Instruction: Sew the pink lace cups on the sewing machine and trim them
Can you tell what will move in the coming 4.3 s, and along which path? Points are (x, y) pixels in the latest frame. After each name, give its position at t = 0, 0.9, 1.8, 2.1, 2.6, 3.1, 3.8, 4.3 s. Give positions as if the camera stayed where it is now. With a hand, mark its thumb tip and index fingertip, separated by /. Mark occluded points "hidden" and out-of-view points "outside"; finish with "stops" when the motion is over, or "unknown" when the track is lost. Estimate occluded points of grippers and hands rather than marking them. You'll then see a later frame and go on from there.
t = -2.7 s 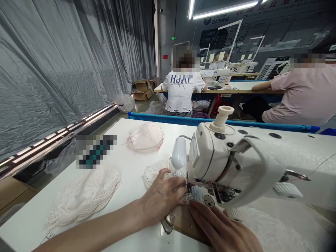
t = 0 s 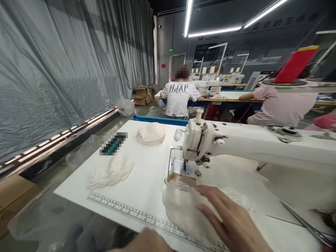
pale pink lace cup: (186, 209) (188, 206) (172, 214) (173, 218) outside outside outside outside
left hand: (172, 236)/outside (184, 176)/(184, 181) (177, 194)/(174, 189) (179, 219)/(181, 192) outside outside (175, 235)/(165, 225) outside
right hand: (202, 202)/(196, 191) (202, 180)/(204, 192) (183, 195)/(185, 203) (183, 198)/(187, 210) (188, 245)/outside outside outside outside/(189, 228)

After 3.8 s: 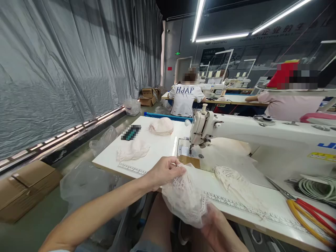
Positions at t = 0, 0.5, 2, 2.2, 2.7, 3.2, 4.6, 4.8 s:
pale pink lace cup: (185, 197) (182, 208) (194, 175) (194, 171) (192, 169) (190, 169) (194, 160) (194, 157)
left hand: (191, 168)/(182, 171) (200, 196)/(192, 190) (193, 159)/(191, 162) (196, 160)/(192, 160) (196, 157)/(193, 158) (192, 156)/(190, 156) (197, 170)/(189, 164) (195, 166)/(194, 160)
right hand: (209, 203)/(187, 191) (211, 205)/(198, 178) (208, 161)/(202, 162) (209, 158)/(207, 158) (198, 155)/(199, 161) (195, 165)/(192, 160) (195, 170)/(195, 165) (200, 159)/(196, 164)

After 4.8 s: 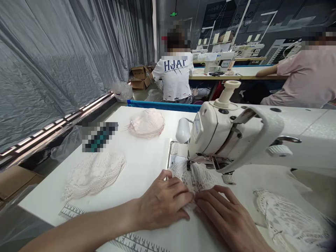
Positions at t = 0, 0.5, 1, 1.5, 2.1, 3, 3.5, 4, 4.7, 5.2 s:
pale pink lace cup: (193, 190) (192, 189) (190, 188) (189, 186) (191, 181) (188, 164) (187, 162) (184, 155) (159, 197) (159, 225)
left hand: (194, 213)/(193, 196) (180, 182)/(185, 187) (182, 192)/(184, 199) (179, 192)/(179, 202) (195, 211)/(189, 199) (193, 186)/(188, 179) (189, 181)/(188, 181) (188, 173)/(188, 166) (163, 235)/(154, 236) (186, 215)/(194, 195)
right hand: (205, 204)/(195, 208) (195, 199)/(191, 193) (201, 207)/(194, 208) (205, 212)/(192, 213) (197, 232)/(191, 200) (195, 204)/(193, 180) (198, 200)/(193, 183) (200, 186)/(196, 173) (201, 221)/(182, 206) (190, 233)/(193, 216)

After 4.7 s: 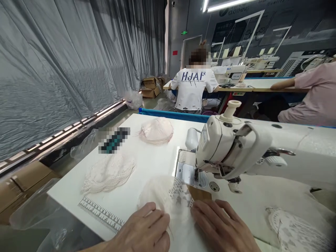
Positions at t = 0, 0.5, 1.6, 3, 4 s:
pale pink lace cup: (167, 200) (167, 227) (170, 223) (169, 218) (170, 218)
left hand: (171, 237)/(162, 237) (193, 221)/(202, 203) (194, 211)/(192, 208) (187, 191)/(193, 183) (192, 195)/(195, 185)
right hand: (209, 226)/(190, 212) (197, 238)/(201, 223) (213, 224)/(203, 226) (213, 220)/(198, 215) (211, 216)/(199, 211)

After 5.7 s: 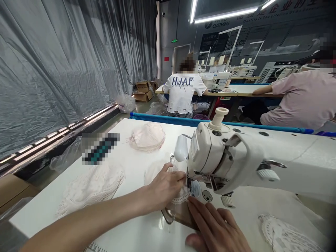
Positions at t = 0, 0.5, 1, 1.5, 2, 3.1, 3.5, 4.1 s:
pale pink lace cup: (167, 182) (167, 176) (167, 174) (168, 166) (162, 199) hidden hidden hidden
right hand: (189, 232)/(188, 204) (191, 229)/(190, 200) (193, 234)/(189, 207) (194, 227)/(192, 203) unknown

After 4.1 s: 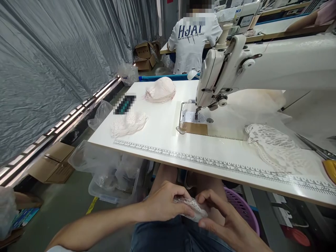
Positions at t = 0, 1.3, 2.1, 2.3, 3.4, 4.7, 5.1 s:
pale pink lace cup: (192, 209) (185, 201) (185, 200) (185, 198) (195, 205) (196, 207) (195, 203)
left hand: (196, 215)/(193, 208) (187, 196)/(186, 199) (186, 194)/(184, 197) (186, 191)/(184, 195) (195, 200)/(195, 196) (197, 203)/(197, 202) (198, 203)/(196, 200)
right hand: (198, 218)/(199, 209) (194, 208)/(191, 189) (194, 210)/(201, 214) (195, 208)/(199, 212) (195, 202)/(201, 211) (196, 203)/(199, 207) (195, 199)/(201, 208)

